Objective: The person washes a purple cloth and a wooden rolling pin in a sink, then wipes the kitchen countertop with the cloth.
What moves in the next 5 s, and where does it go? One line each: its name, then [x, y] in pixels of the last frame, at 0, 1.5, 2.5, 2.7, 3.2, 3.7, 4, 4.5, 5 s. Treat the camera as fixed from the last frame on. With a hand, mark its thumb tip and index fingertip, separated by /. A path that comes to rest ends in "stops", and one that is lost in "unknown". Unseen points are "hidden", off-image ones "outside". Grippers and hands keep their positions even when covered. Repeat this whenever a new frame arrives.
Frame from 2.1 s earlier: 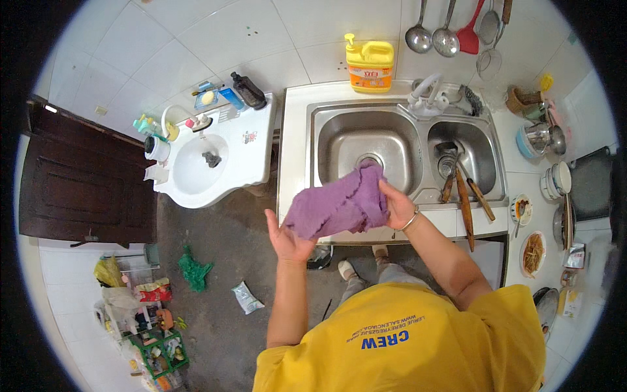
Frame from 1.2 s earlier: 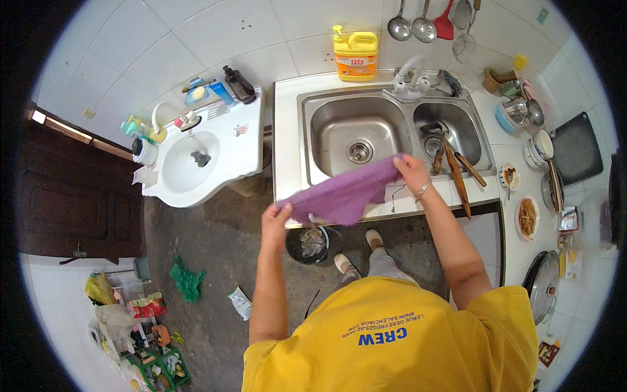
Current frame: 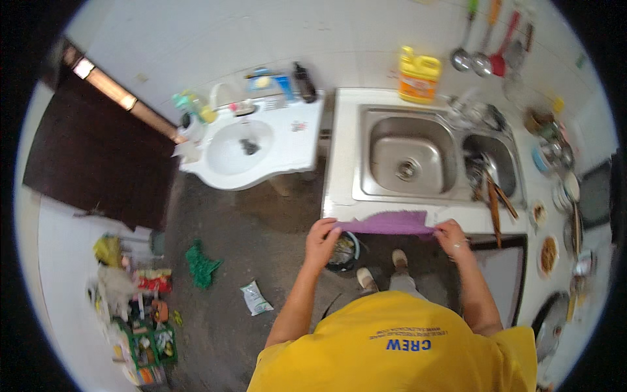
purple cloth: [387, 224] [396, 215] [389, 217] [403, 187] [392, 222] [406, 217] [466, 215] [460, 189] [452, 182]
left hand: [338, 230]/[336, 227] [352, 205]/[353, 208] [385, 203]/[386, 198] [380, 187]/[381, 180] [370, 221]/[369, 211] [358, 224]/[354, 209] [352, 225]/[347, 211] [360, 212]/[356, 199] [373, 194]/[360, 174]
right hand: [436, 233]/[435, 229] [431, 208]/[435, 206] [406, 204]/[403, 202] [415, 188]/[413, 185] [409, 222]/[413, 216] [397, 236]/[397, 219] [458, 228]/[462, 213] [455, 203]/[460, 190] [447, 186]/[451, 178]

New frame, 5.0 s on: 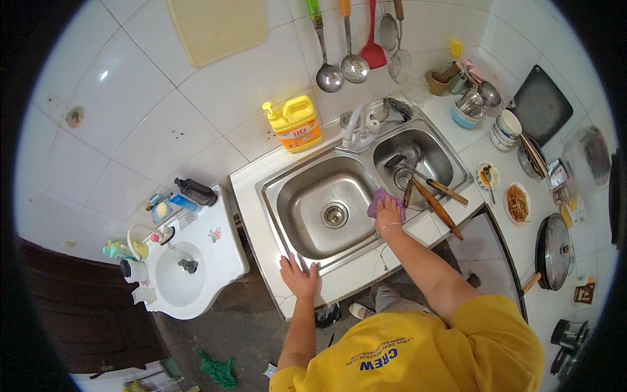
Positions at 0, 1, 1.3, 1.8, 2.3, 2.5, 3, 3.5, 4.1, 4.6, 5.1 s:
purple cloth: [384, 205] [336, 154] [287, 185] [274, 199] [265, 234] [265, 234] [264, 236] [290, 291] [288, 292] [296, 283] [275, 231]
right hand: [381, 210]/[381, 198] [342, 163]/[341, 154] [297, 190]/[292, 185] [278, 195]/[276, 190] [321, 242]/[316, 230] [370, 240]/[369, 222] [375, 256]/[380, 230] stops

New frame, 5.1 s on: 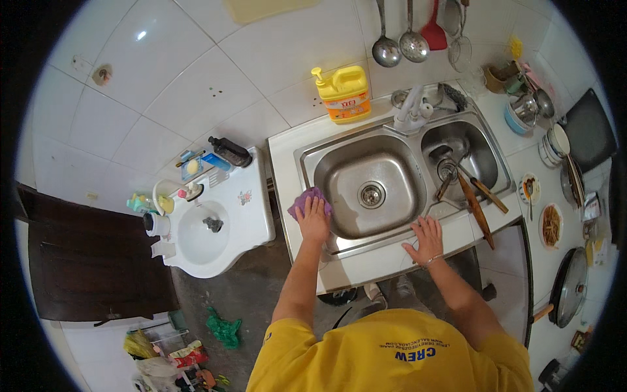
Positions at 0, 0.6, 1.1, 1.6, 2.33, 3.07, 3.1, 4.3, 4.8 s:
purple cloth: [309, 204] [307, 160] [278, 160] [287, 205] [310, 274] [337, 274] [338, 270] [385, 247] [395, 248]
left hand: [328, 214]/[321, 200] [326, 163]/[317, 151] [292, 161]/[282, 150] [304, 210]/[293, 196] [329, 277]/[318, 264] [357, 275]/[347, 260] [358, 274]/[348, 260] [402, 243]/[391, 227] [414, 261]/[409, 240]
right hand: [406, 245]/[415, 225] [405, 249]/[415, 228] [406, 252]/[415, 232] [407, 246]/[416, 225] [413, 241]/[420, 223] [419, 271]/[432, 246] [419, 272]/[432, 246] [425, 277]/[432, 248] [425, 279]/[429, 248]

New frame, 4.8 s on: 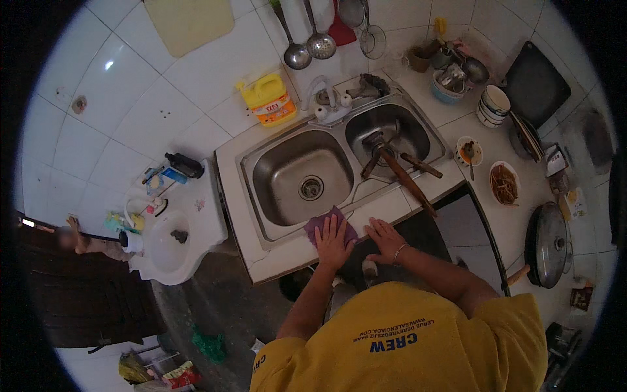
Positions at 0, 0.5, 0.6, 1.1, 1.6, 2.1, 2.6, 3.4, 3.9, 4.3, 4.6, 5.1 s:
purple cloth: [330, 229] [328, 229] [328, 228] [271, 257] [274, 240] [328, 217] [321, 239] [337, 229] [337, 230] [326, 240] [309, 247] [273, 261]
left hand: [353, 241]/[343, 220] [353, 242]/[343, 221] [351, 241]/[342, 221] [289, 253]/[272, 246] [282, 231]/[277, 226] [352, 209]/[345, 203] [346, 243]/[340, 227] [304, 223]/[307, 217] [334, 249]/[326, 233] [322, 266]/[311, 253] [300, 311]/[290, 303] [272, 351]/[265, 347]
right hand: [368, 257]/[367, 226] [371, 251]/[370, 223] [372, 246]/[374, 219] [374, 234]/[381, 207] [374, 235]/[382, 204] [374, 238]/[381, 206] [373, 236]/[380, 205] [377, 229]/[381, 205] [361, 239]/[360, 213] [341, 256]/[329, 238] [323, 259]/[309, 247] [283, 266]/[275, 258]

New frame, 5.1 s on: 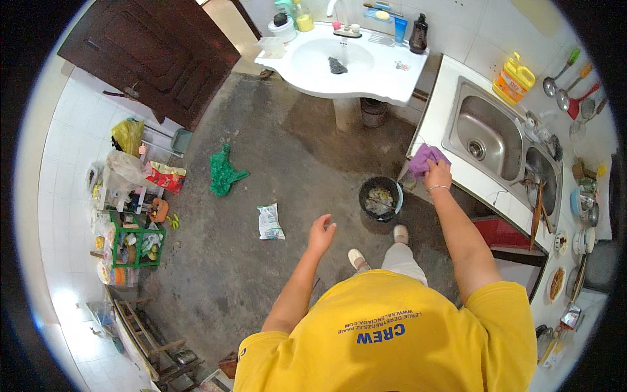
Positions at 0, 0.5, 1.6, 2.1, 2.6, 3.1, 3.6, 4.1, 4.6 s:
purple cloth: [426, 161] [416, 154] [264, 101] [232, 71] [221, 56] [212, 47] [207, 29] [217, 16] [228, 2]
left hand: [335, 225]/[330, 215] [340, 191]/[340, 185] [252, 95]/[263, 98] [223, 75]/[227, 73] [216, 60]/[222, 60] [206, 47]/[211, 46] [201, 28]/[206, 27] [212, 15]/[216, 15] [222, 4]/[224, 4]
right hand: [429, 173]/[429, 161] [419, 167]/[421, 153] [265, 102]/[269, 103] [235, 70]/[235, 71] [221, 51]/[219, 53] [217, 41]/[215, 44] [214, 25]/[213, 29] [222, 13]/[222, 17] outside/[232, 0]

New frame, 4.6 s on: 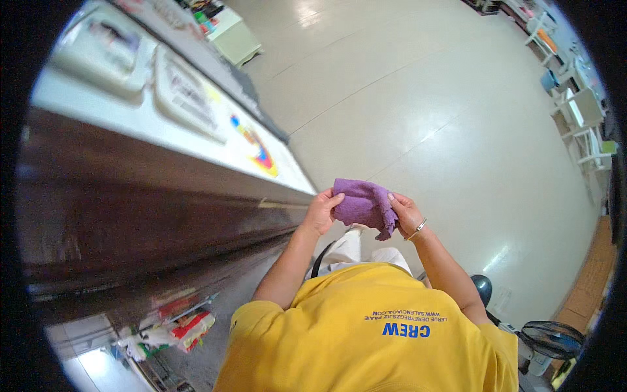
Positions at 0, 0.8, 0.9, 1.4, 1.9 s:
purple cloth: [365, 206] [553, 155] [559, 161] [588, 204] [592, 254]
left hand: [344, 194]/[349, 189] [556, 136]/[556, 142] [562, 137]/[562, 145] [589, 191]/[587, 198] [600, 251]/[595, 257]
right hand: [391, 193]/[381, 195] [557, 167]/[549, 161] [563, 173]/[558, 168] [592, 216]/[590, 210] [590, 263]/[589, 255]

